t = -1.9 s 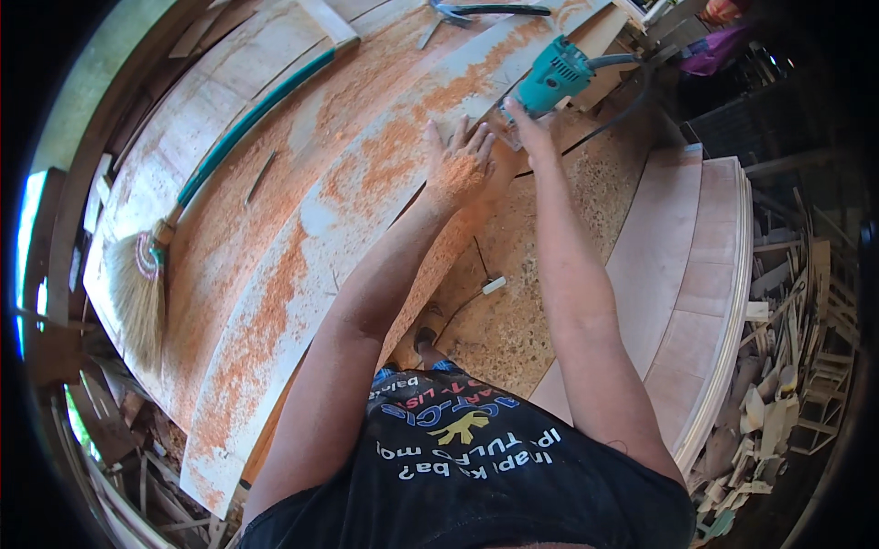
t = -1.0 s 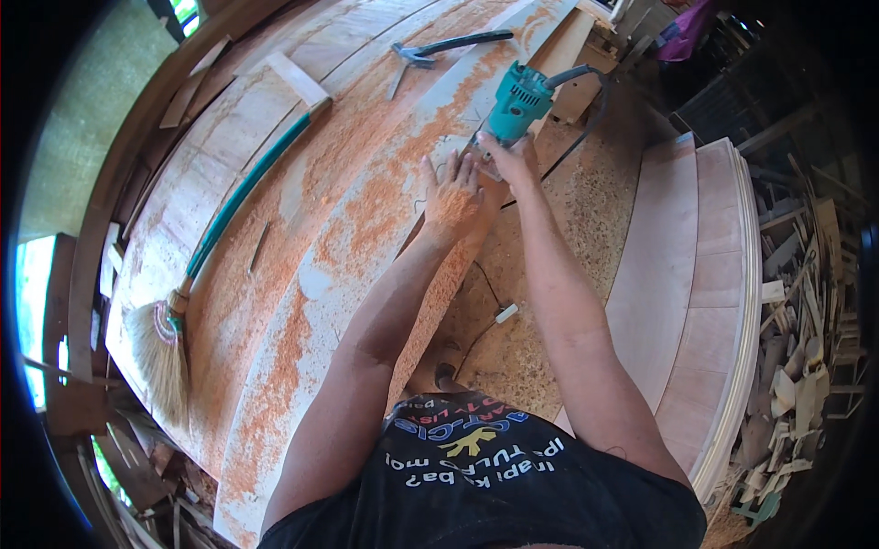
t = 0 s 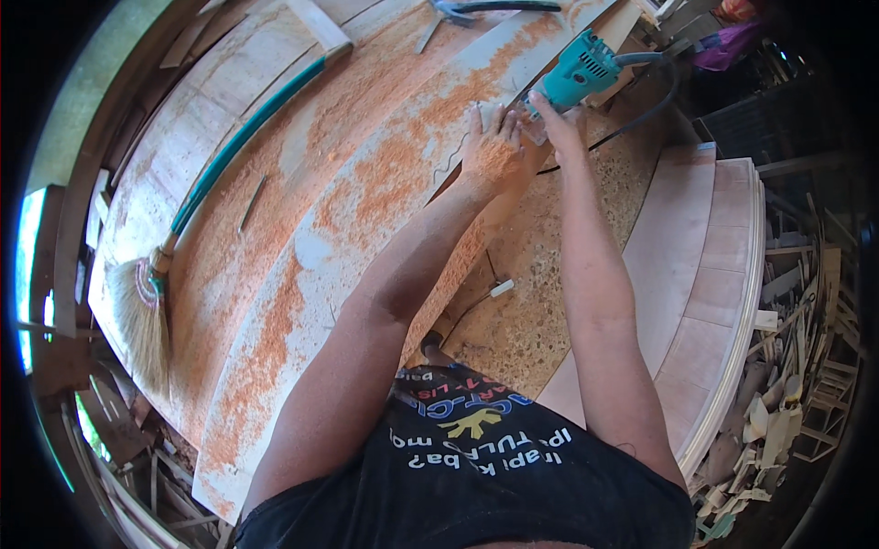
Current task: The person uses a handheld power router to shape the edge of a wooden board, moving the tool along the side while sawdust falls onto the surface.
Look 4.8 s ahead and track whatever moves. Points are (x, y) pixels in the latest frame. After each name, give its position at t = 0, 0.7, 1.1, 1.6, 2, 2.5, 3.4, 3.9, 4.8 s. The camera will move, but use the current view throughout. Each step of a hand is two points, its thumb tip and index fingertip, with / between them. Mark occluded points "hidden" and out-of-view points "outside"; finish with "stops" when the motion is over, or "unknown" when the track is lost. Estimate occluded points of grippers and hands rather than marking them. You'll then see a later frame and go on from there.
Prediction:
teal handheld power router: (573, 75) (571, 72) (571, 66) (583, 64) (582, 58) (575, 65) (572, 45) stops
left hand: (519, 148)/(514, 119) (521, 138)/(517, 112) (520, 132)/(519, 107) (529, 126)/(528, 103) (525, 119)/(529, 98) (528, 115)/(535, 93) (521, 104)/(531, 83) (528, 99)/(537, 80) (534, 94)/(541, 76)
right hand: (529, 93)/(552, 91) (527, 89)/(553, 88) (533, 84)/(549, 82) (541, 78)/(561, 77) (542, 74)/(558, 72) (545, 69)/(564, 72) (539, 59)/(566, 65) (545, 55)/(573, 59) (551, 53)/(575, 56)

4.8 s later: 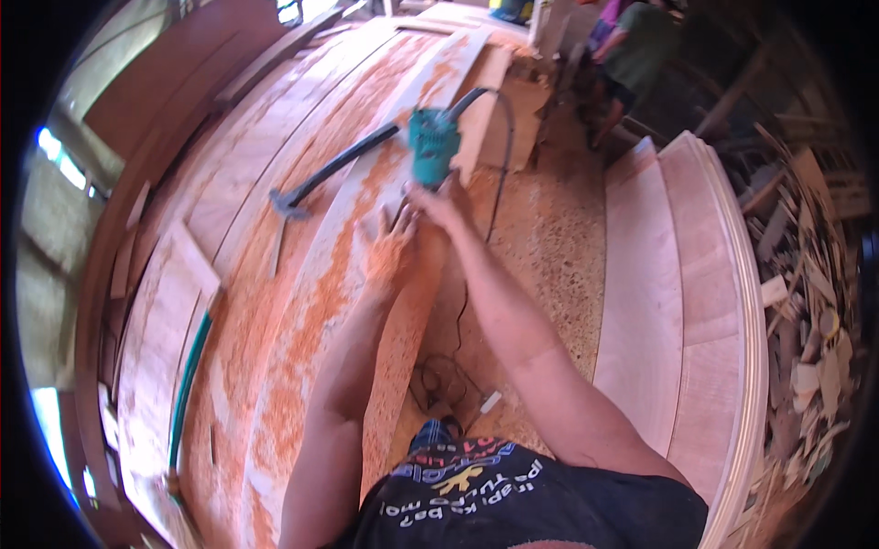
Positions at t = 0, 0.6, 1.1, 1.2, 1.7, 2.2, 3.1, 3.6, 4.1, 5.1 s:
teal handheld power router: (431, 148) (443, 133) (453, 132) (456, 129) (457, 132) (455, 140) (458, 139) (457, 135) (451, 136) (451, 127)
left hand: (412, 237)/(413, 211) (417, 223)/(420, 196) (446, 261)/(432, 240) (445, 259)/(432, 238) (433, 308)/(419, 290) (441, 233)/(432, 207) (437, 224)/(426, 198) (439, 219)/(428, 195) (438, 214)/(427, 192) (441, 202)/(430, 180)
right hand: (406, 184)/(442, 164) (414, 169)/(447, 151) (422, 168)/(445, 151) (423, 167)/(443, 151) (427, 164)/(434, 153) (431, 168)/(454, 156) (426, 169)/(448, 158) (427, 167)/(451, 153) (424, 166)/(459, 147) (425, 159)/(457, 143)

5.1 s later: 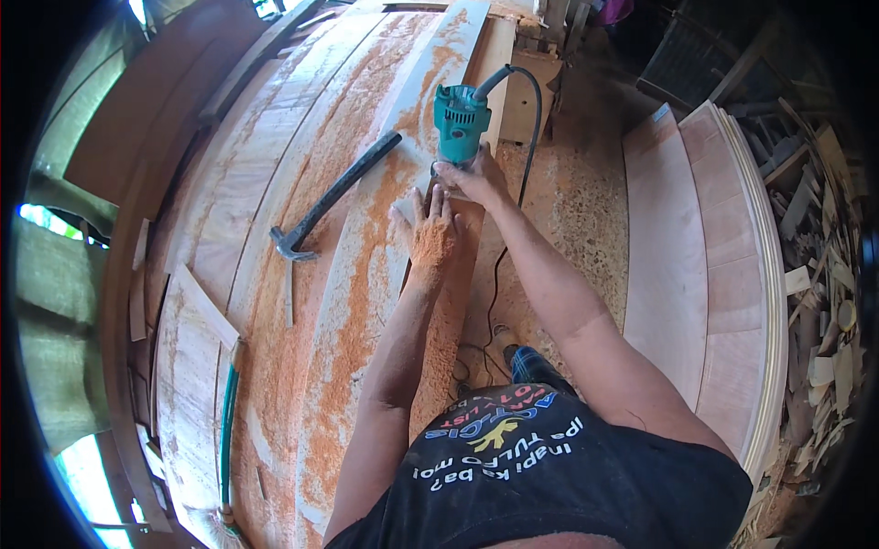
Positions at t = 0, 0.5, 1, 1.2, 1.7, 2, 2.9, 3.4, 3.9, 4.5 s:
teal handheld power router: (460, 126) (466, 116) (463, 111) (474, 105) (462, 108) (464, 104) (458, 97) (442, 111) (439, 114) (449, 106)
left hand: (457, 215)/(442, 189) (460, 203)/(447, 180) (458, 197)/(446, 174) (468, 190)/(456, 167) (460, 190)/(448, 167) (461, 185)/(449, 163) (460, 175)/(450, 153) (449, 190)/(442, 164) (451, 189)/(443, 163) (458, 178)/(450, 153)
right hand: (434, 168)/(468, 142) (439, 155)/(472, 131) (438, 148)/(465, 128) (450, 141)/(475, 123) (440, 144)/(473, 118) (441, 139)/(472, 115) (443, 129)/(470, 110) (435, 132)/(461, 112) (435, 137)/(464, 114) (441, 130)/(469, 111)

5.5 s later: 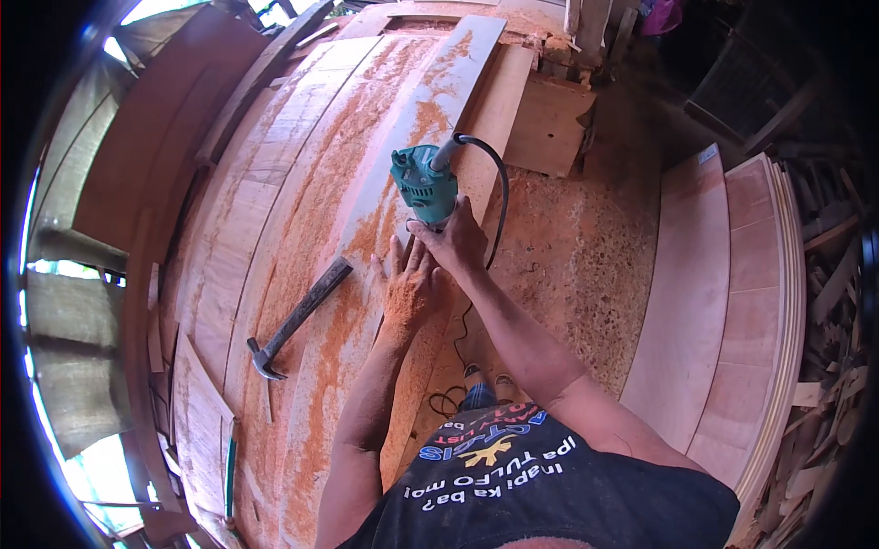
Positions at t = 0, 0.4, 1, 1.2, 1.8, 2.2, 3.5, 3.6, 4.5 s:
teal handheld power router: (426, 185) (436, 178) (449, 168) (451, 165) (447, 155) (454, 147) (471, 112) (473, 109) (484, 97)
right hand: (410, 222)/(452, 194) (415, 215)/(456, 190) (423, 206)/(462, 183) (424, 204)/(462, 179) (425, 190)/(464, 170) (429, 185)/(469, 157) (440, 152)/(479, 129) (440, 150)/(478, 126) (455, 139)/(477, 120)

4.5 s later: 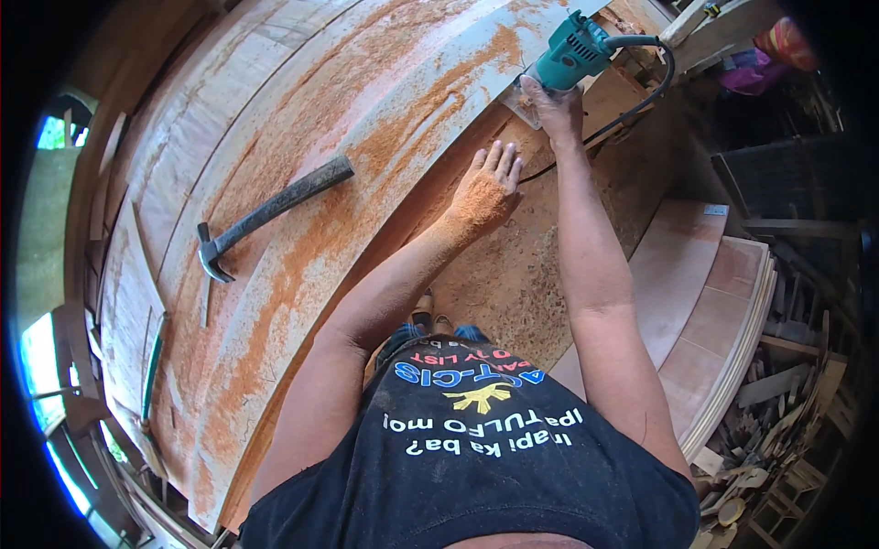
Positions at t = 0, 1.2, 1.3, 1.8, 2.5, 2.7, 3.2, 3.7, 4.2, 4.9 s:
teal handheld power router: (569, 56) (555, 65) (565, 65) (567, 61) (573, 54) (575, 51) (571, 48) (576, 44) (584, 43) (587, 38)
left hand: (518, 191)/(516, 156) (508, 141)/(504, 111) (514, 139)/(510, 109) (517, 134)/(512, 104) (524, 125)/(520, 96) (525, 122)/(521, 94) (527, 117)/(524, 89) (530, 111)/(528, 83) (539, 107)/(536, 80) (543, 101)/(540, 75)
right hand: (519, 80)/(545, 72) (511, 85)/(550, 80) (518, 83)/(550, 81) (520, 79)/(556, 77) (530, 69)/(561, 69) (531, 68)/(566, 69) (532, 65)/(570, 62) (536, 59)/(569, 60) (543, 57)/(568, 59) (549, 49)/(572, 55)

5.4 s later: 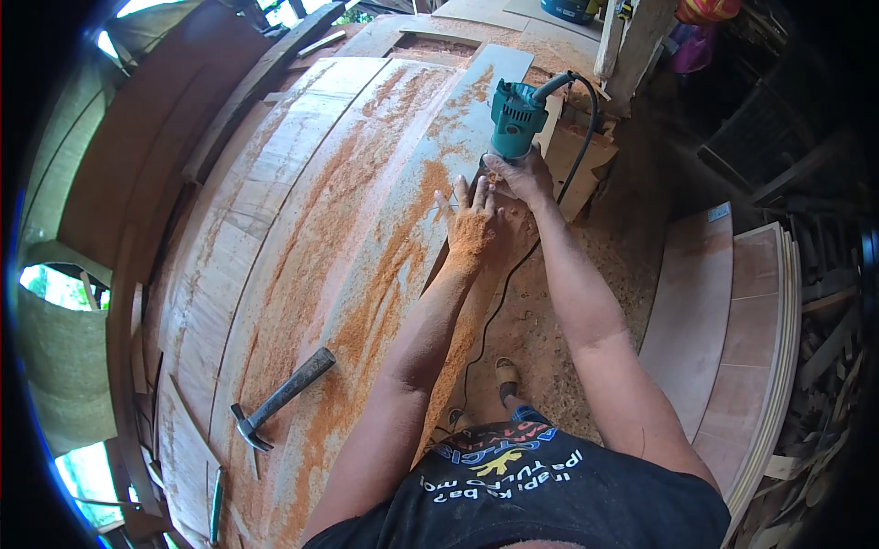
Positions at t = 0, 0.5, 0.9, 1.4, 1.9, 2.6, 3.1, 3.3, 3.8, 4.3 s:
teal handheld power router: (516, 119) (518, 116) (516, 115) (518, 110) (521, 104) (526, 98) (521, 97) (514, 97) (511, 100) (531, 95)
left hand: (500, 208)/(488, 182) (502, 203)/(490, 176) (502, 201)/(490, 174) (503, 196)/(492, 170) (506, 188)/(496, 163) (510, 180)/(500, 156) (511, 180)/(499, 155) (506, 181)/(494, 155) (505, 182)/(494, 156) (516, 174)/(503, 150)
right hand: (482, 157)/(516, 142) (485, 152)/(516, 138) (485, 150)/(515, 131) (487, 145)/(519, 130) (491, 138)/(519, 123) (498, 130)/(515, 127) (496, 131)/(522, 115) (490, 131)/(520, 113) (488, 133)/(518, 116) (501, 126)/(519, 119)

